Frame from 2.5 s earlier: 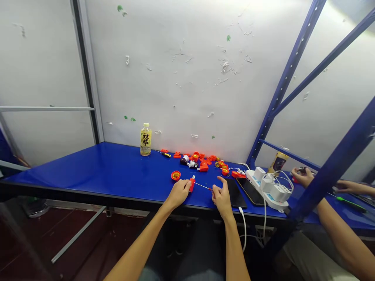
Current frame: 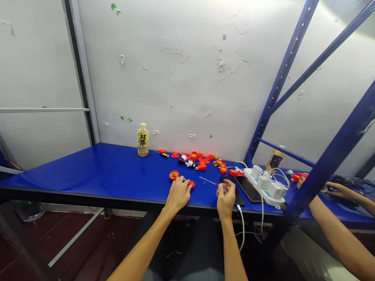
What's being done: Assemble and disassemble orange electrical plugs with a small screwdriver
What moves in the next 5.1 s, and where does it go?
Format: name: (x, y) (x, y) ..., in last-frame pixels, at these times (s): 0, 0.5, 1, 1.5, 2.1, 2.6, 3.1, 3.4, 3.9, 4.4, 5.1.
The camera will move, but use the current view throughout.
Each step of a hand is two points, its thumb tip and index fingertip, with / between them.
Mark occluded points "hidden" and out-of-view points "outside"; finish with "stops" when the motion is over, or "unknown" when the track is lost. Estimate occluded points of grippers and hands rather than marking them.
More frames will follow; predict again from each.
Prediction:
small clear-handled screwdriver: (216, 184) (211, 187) (217, 188) (196, 184) (196, 186) (196, 185) (199, 184) (199, 186) (201, 185) (202, 184) (195, 176)
orange plug body with white insert: (191, 184) (187, 181) (186, 178) (190, 190) stops
flat orange plug cover: hidden hidden hidden hidden hidden hidden (188, 184) (183, 181) (181, 180) (184, 179) (184, 180)
left hand: (191, 183)/(192, 183) (184, 177)/(186, 187) (185, 177)/(187, 177) (190, 186)/(192, 184) (191, 188)/(193, 187) (191, 187)/(193, 186) (190, 184)/(193, 187) (186, 181)/(189, 185) (182, 176)/(184, 183) (187, 179)/(187, 179) (186, 182)/(186, 180)
right hand: (221, 183)/(224, 181) (212, 184)/(211, 186) (222, 183)/(220, 186) (188, 184)/(188, 182) (191, 184)/(191, 188) (191, 184)/(192, 188) (195, 185)/(193, 183) (195, 187)/(195, 183) (198, 185)/(198, 186) (199, 184)/(198, 186) (191, 177)/(191, 179)

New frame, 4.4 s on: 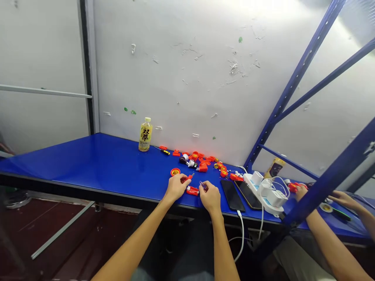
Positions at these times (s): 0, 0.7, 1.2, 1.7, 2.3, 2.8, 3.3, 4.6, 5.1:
small clear-handled screwdriver: (204, 186) (197, 176) (196, 177) (196, 180) (203, 182) (204, 194) (207, 195) (219, 228) (205, 231)
orange plug body with white insert: (193, 191) (193, 191) (193, 191) (193, 191) (193, 191) (194, 193) (194, 190) (193, 193) (194, 201)
left hand: (189, 179)/(189, 179) (188, 183)/(188, 180) (187, 182)/(187, 181) (186, 182)/(185, 181) (184, 183)/(184, 178) (194, 197)/(198, 187) (195, 196)/(198, 185) (194, 201)/(201, 191) (191, 213)/(203, 200)
right hand: (202, 186)/(200, 187) (193, 177)/(193, 179) (192, 179)/(191, 180) (194, 180)/(192, 181) (204, 182)/(202, 180) (201, 194)/(200, 195) (204, 194)/(202, 195) (221, 223)/(215, 218) (202, 228)/(200, 231)

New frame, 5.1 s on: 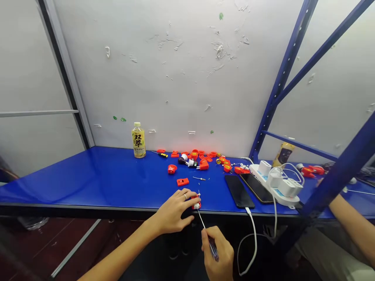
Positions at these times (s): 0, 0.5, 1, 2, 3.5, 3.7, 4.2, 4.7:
small clear-handled screwdriver: (208, 237) (210, 231) (217, 235) (213, 232) (216, 234) (217, 232) (215, 234) (217, 217)
orange plug body with white insert: (196, 203) (198, 202) (203, 203) (204, 204) (205, 203) (205, 202) (206, 204) (204, 199)
left hand: (192, 217)/(204, 201) (195, 204)/(204, 201) (204, 204)/(211, 204) (205, 205)/(212, 206) (206, 205)/(214, 205) (206, 204)/(214, 204) (206, 207)/(214, 205) (204, 202)/(211, 190)
right hand: (205, 234)/(202, 238) (207, 232)/(203, 234) (218, 233)/(213, 224) (216, 239)/(209, 236) (216, 233)/(208, 235) (218, 233)/(209, 236) (215, 236)/(207, 234) (215, 213)/(209, 217)

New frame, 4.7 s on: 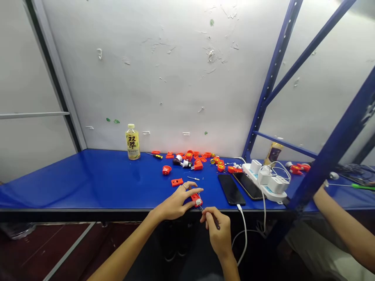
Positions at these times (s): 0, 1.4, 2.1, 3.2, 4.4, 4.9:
small clear-handled screwdriver: (209, 215) (209, 188) hidden hidden hidden hidden
orange plug body with white insert: (197, 200) (191, 195) (186, 198) (185, 201) stops
left hand: (197, 202)/(204, 191) (184, 192)/(192, 194) (190, 200)/(187, 199) (189, 201)/(185, 200) stops
right hand: (207, 212)/(201, 216) (206, 192)/(204, 187) (187, 195)/(189, 200) (183, 198)/(185, 200) stops

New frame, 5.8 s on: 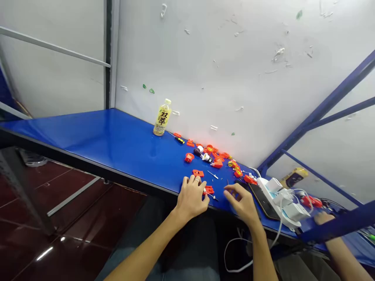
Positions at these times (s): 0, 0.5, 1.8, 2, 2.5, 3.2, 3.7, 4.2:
thin metal plug pin: (214, 175) (214, 175) (214, 175) (214, 175) (214, 176) (213, 190) stops
right hand: (223, 192)/(222, 191) (220, 193)/(216, 195) (221, 187)/(218, 189) (218, 178)/(217, 176) (219, 178)/(217, 180) (217, 191)/(215, 193) (216, 192)/(212, 194) (215, 192)/(212, 196)

